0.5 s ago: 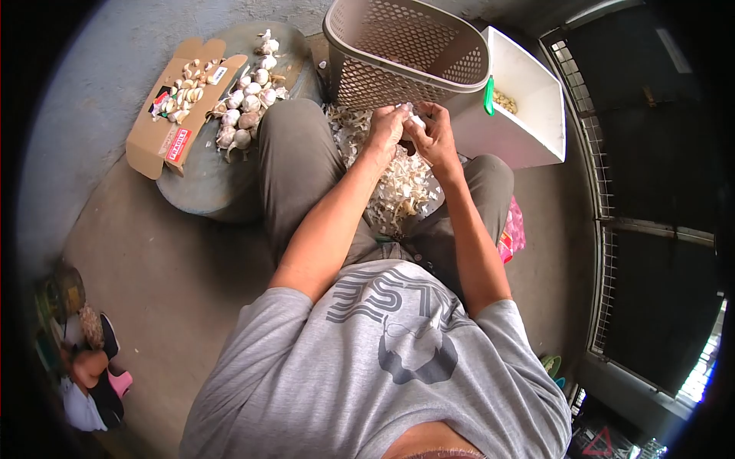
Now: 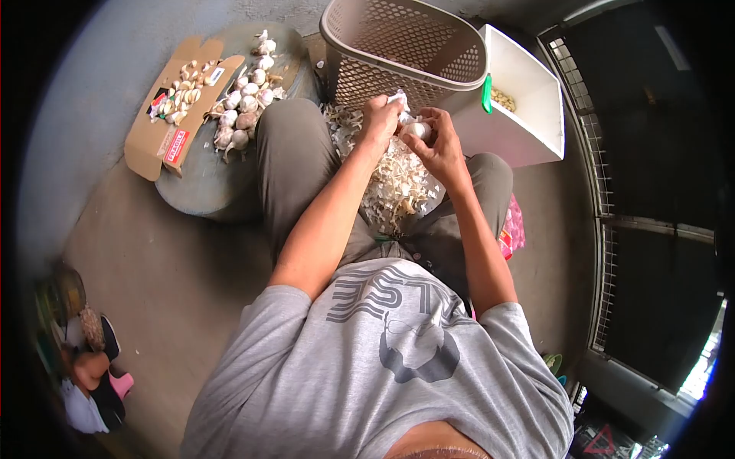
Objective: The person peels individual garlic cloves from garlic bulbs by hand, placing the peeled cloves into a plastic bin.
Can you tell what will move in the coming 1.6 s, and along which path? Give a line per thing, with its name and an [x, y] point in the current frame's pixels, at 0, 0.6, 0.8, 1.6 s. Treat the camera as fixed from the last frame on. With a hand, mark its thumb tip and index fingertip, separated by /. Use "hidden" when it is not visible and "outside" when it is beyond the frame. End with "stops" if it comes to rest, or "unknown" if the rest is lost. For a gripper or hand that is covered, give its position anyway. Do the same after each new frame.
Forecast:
white garlic bulb: [417, 129] [427, 127] [441, 122] [435, 116]
left hand: [400, 96]/[403, 103] [406, 113]/[401, 123] [407, 131]/[402, 118] [419, 102]/[404, 95]
right hand: [407, 135]/[425, 114] [424, 126]/[424, 127] [453, 116]/[443, 120] [432, 112]/[436, 110]

